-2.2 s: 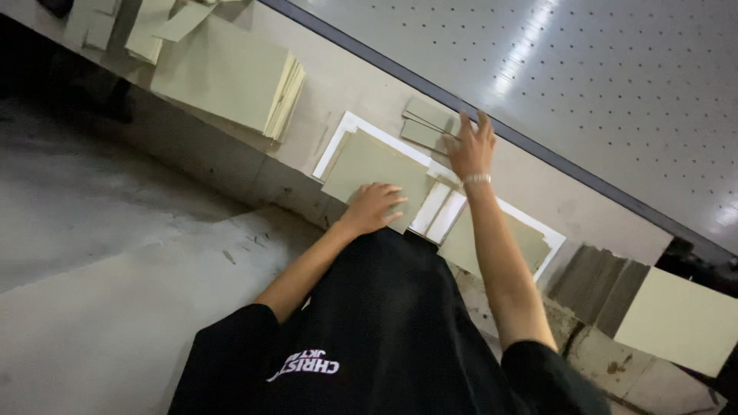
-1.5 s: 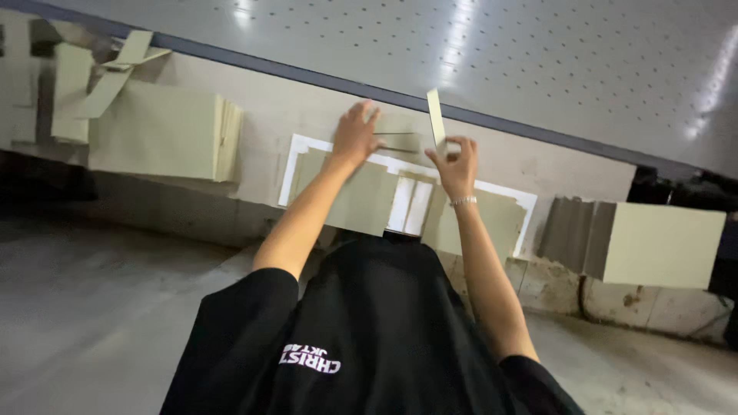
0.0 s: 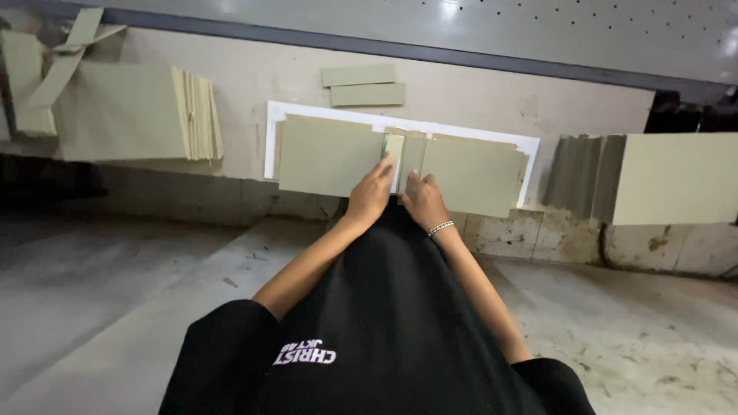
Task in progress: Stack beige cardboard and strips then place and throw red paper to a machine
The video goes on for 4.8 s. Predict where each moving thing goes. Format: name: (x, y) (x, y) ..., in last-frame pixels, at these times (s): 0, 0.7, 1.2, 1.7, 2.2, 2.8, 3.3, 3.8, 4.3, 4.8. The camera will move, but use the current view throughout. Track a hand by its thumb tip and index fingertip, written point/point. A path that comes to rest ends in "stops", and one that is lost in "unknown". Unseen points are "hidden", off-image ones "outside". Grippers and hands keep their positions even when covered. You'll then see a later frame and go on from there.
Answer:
red paper with white back: hidden (708, 18) (708, 18) (708, 18) (708, 18) (708, 18) (708, 18) (708, 18) (708, 18) outside
beige cardboard strip: (412, 161) (424, 171) (414, 169) stops
left hand: (386, 185)/(395, 168) (391, 186)/(395, 164) (391, 180)/(396, 150) (391, 191)/(396, 151) (389, 191)/(396, 147) (386, 165)/(391, 138) (351, 175)/(343, 141) (329, 149)/(330, 144) (335, 165)/(324, 173) (348, 153)/(344, 146)
right hand: (402, 197)/(411, 174) (411, 181)/(420, 144) (405, 186)/(413, 145) (401, 191)/(411, 144) (398, 190)/(411, 142) (442, 166)/(448, 167) (454, 169)/(456, 168) (468, 141)/(468, 139) (498, 12)/outside outside

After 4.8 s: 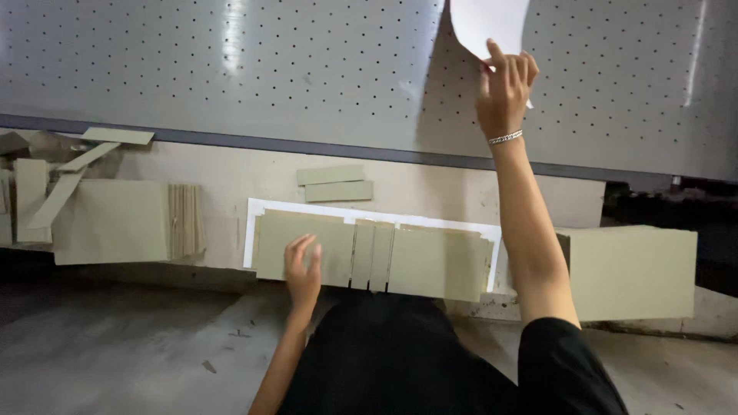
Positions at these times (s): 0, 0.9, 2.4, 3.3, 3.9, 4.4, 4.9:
red paper with white back: (490, 21) (419, 214) (375, 265) (365, 260) stops
left hand: (318, 248)/(316, 240) (278, 183)/(269, 173) (253, 254)/(261, 234) (253, 248)/(262, 220) (254, 246)/(263, 219) (374, 250)/(364, 227) (310, 237)/(290, 213)
right hand: (490, 65)/(490, 45) (673, 217)/(674, 232) (486, 263)/(491, 246) (484, 264)/(486, 245) (485, 260)/(487, 245) (484, 261)/(490, 247) (469, 256)/(482, 242)

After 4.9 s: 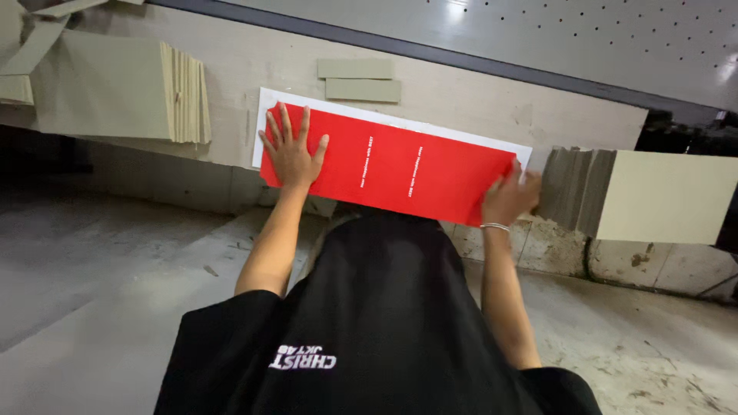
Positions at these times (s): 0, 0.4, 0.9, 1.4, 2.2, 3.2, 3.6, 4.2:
red paper with white back: (391, 167) (392, 168) (392, 168) (392, 168) (390, 173) outside outside outside
beige cardboard panel: hidden hidden hidden hidden hidden (550, 17) outside outside
left hand: (327, 138)/(308, 108) (323, 137)/(306, 109) (325, 135)/(307, 107) (323, 137)/(307, 109) (367, 200)/(390, 194) outside (359, 106)/(350, 74) (349, 170)/(349, 160)
right hand: (493, 177)/(511, 162) (341, 161)/(342, 138) (409, 157)/(422, 133) (466, 170)/(480, 147) (410, 213)/(391, 188) outside (497, 136)/(506, 132) (667, 267)/(687, 209)

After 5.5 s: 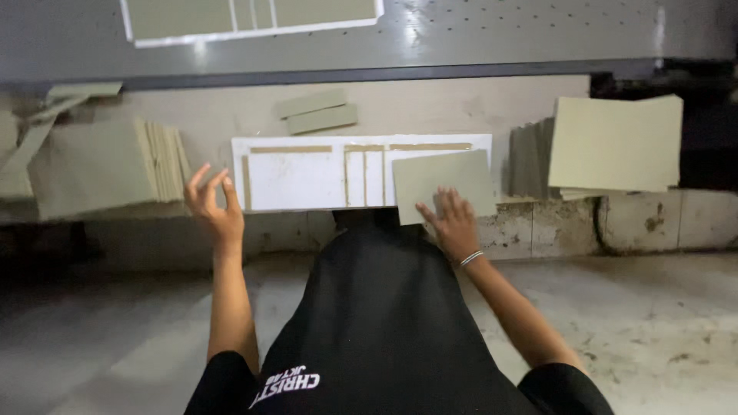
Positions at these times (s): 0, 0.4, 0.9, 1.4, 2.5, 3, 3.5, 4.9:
beige cardboard panel: (444, 187) (429, 179) (426, 183) (424, 184) (427, 180) stops
beige cardboard panel: (95, 168) (95, 168) (93, 171) (85, 170) (292, 189) (292, 180) stops
beige cardboard strip: (322, 119) (322, 119) (322, 119) (322, 119) (322, 119) (322, 119) (311, 120) (376, 176)
beige cardboard strip: (310, 104) (310, 104) (310, 104) (310, 104) (310, 104) (310, 104) (310, 104) (354, 175)
left hand: (226, 179)/(227, 175) (163, 201)/(146, 190) (149, 216)/(125, 180) (113, 200)/(102, 179) (318, 218)/(332, 207) (327, 219)/(329, 202) (308, 202)/(302, 189) (357, 198)/(356, 178)
right hand: (436, 215)/(416, 203) (414, 211)/(399, 194) (415, 213)/(400, 198) (415, 212)/(400, 198) (418, 219)/(399, 196) (397, 204)/(399, 179) (328, 127)/(324, 104) (370, 207)/(377, 182)

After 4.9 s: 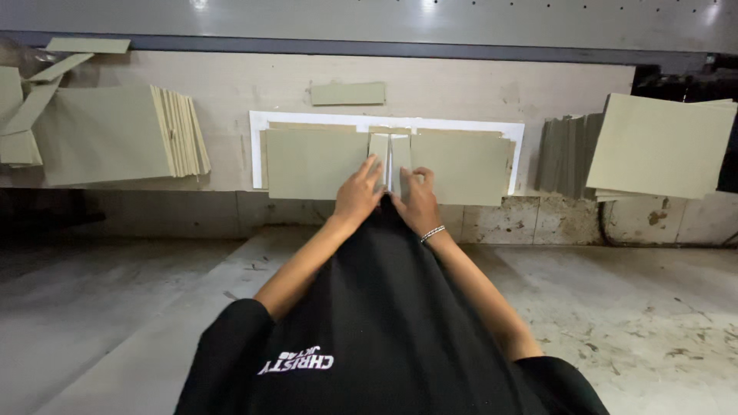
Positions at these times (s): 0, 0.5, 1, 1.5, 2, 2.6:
left hand: (382, 187)/(382, 165) (381, 182)/(382, 164) (383, 180)/(383, 151) (382, 179)/(384, 150) (325, 167)/(307, 141) (308, 162)/(303, 145)
right hand: (393, 197)/(403, 170) (396, 185)/(396, 166) (394, 174)/(399, 141) (389, 181)/(391, 139) (422, 172)/(440, 142) (425, 178)/(445, 150)

